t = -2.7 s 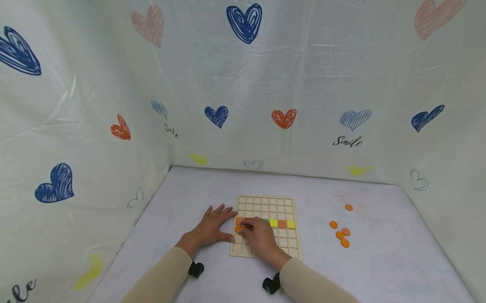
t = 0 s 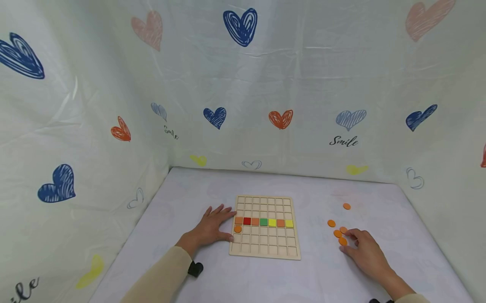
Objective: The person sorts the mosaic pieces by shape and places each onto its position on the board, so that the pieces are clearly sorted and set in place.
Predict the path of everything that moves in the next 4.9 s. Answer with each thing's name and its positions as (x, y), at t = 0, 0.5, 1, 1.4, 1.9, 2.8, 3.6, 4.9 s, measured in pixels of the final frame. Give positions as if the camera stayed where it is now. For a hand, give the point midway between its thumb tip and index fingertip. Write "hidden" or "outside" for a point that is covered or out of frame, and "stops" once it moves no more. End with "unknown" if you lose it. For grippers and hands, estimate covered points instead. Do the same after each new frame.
orange round mosaic piece: (343, 242) (343, 242) (334, 242) (334, 241) (332, 241) (325, 232) (309, 223) (283, 217)
right hand: (343, 243) (343, 245) (335, 246) (336, 245) (334, 246) (327, 236) (310, 226) (283, 220)

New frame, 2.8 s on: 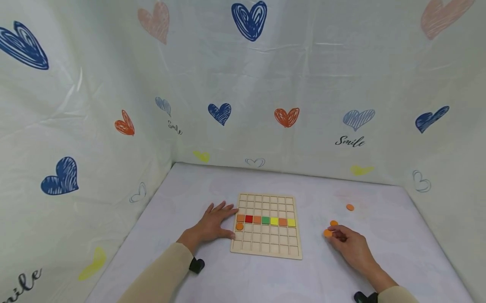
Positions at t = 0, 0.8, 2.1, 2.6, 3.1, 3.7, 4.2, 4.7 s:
orange round mosaic piece: (328, 233) (312, 223) (286, 216) (277, 217) (266, 218) (256, 221) (250, 223) (249, 226)
right hand: (329, 237) (312, 226) (286, 219) (275, 220) (265, 221) (254, 223) (247, 226) (245, 229)

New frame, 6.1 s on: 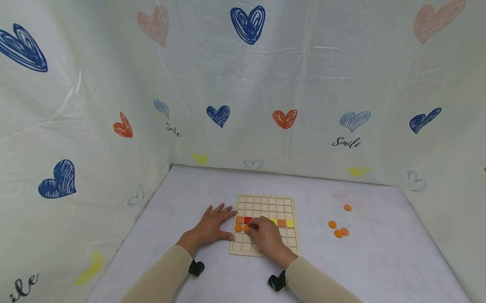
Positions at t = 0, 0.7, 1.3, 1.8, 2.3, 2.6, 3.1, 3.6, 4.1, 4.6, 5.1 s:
orange round mosaic piece: (332, 225) (332, 225) (332, 225) (332, 225) (332, 225) (332, 225) (332, 224) (329, 228) (327, 228) (324, 223) (321, 219)
right hand: (244, 231) (252, 227) (273, 224) (299, 219) (323, 220) (331, 224) (332, 230) (329, 232) (329, 232) (325, 227) (322, 223)

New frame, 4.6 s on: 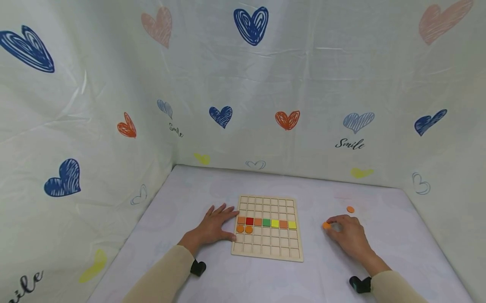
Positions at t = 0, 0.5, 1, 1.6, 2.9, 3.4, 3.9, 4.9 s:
orange round mosaic piece: (327, 226) (323, 221) (319, 220) (310, 219) (278, 219) (268, 222) (261, 224) (258, 229)
right hand: (327, 229) (324, 225) (320, 223) (310, 221) (277, 222) (266, 225) (259, 228) (255, 233)

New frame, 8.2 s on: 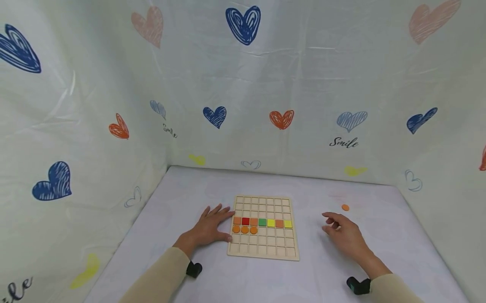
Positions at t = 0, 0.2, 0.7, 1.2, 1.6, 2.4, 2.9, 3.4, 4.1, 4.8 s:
light orange round mosaic piece: (342, 232) (342, 232) (342, 232) (343, 231) (343, 230) (346, 227) (341, 224) (334, 222) (325, 219) (317, 217)
right hand: (323, 224) (332, 225) (338, 234) (344, 234) (344, 233) (346, 227) (341, 225) (334, 224) (326, 221) (317, 218)

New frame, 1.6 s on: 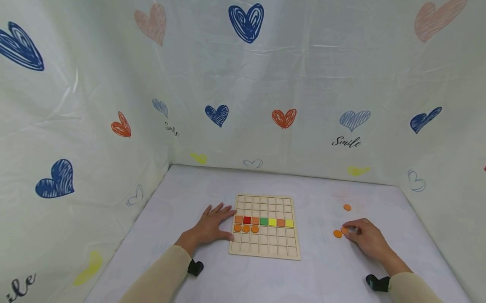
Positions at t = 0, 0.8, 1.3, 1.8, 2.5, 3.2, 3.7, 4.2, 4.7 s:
light orange round mosaic piece: (345, 230) (347, 226) (342, 224) (336, 222) (326, 219) (319, 216) (312, 214) (300, 212) (290, 213)
right hand: (346, 233) (348, 226) (343, 224) (336, 223) (327, 221) (319, 218) (312, 215) (301, 214) (290, 215)

